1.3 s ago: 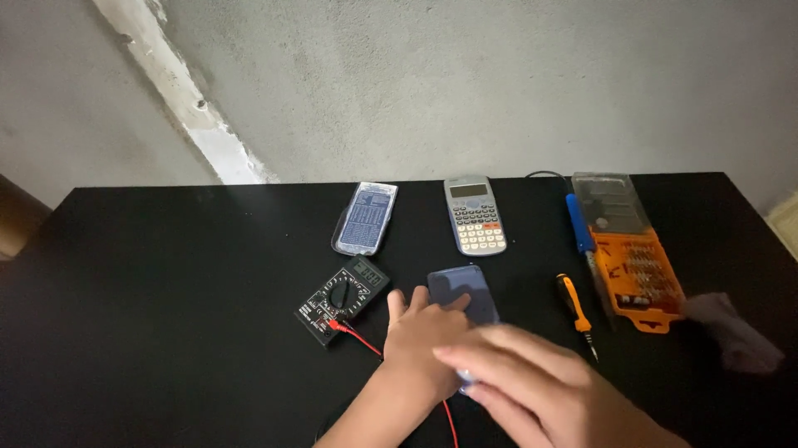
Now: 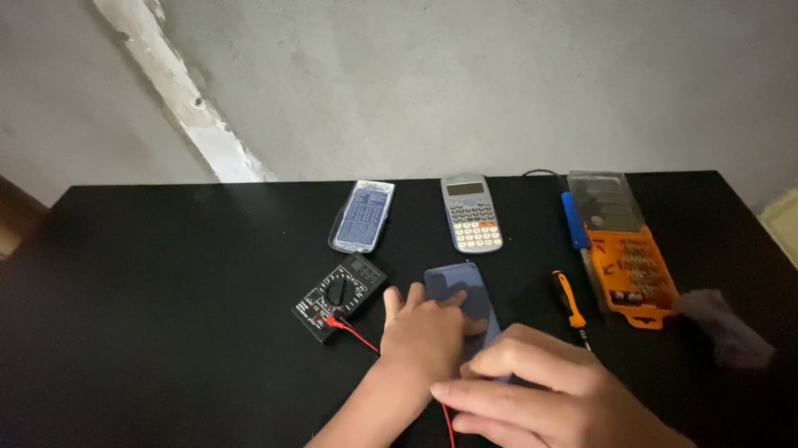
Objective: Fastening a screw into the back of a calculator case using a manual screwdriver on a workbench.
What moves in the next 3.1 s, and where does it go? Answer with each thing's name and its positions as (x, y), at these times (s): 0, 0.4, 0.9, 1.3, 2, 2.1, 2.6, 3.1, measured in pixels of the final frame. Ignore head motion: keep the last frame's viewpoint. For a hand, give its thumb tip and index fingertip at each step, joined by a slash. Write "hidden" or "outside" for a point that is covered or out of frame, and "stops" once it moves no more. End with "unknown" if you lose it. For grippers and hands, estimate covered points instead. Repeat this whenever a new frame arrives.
screwdriver with silver-white end cap: hidden (463, 407) (461, 402) (459, 398) (462, 397) (473, 394) (475, 386) (470, 370)
left hand: (473, 334)/(477, 319) (480, 352)/(487, 338) (482, 322)/(463, 311) (478, 326)/(463, 321) (478, 328)/(470, 329) (484, 330)/(466, 317) (471, 336)/(467, 344) (452, 355)/(460, 311)
right hand: (456, 419)/(436, 385) (464, 417)/(444, 376) (464, 402)/(430, 369) (457, 413)/(431, 375) (454, 407)/(434, 370) (450, 404)/(439, 368) (449, 403)/(456, 367) (472, 379)/(442, 349)

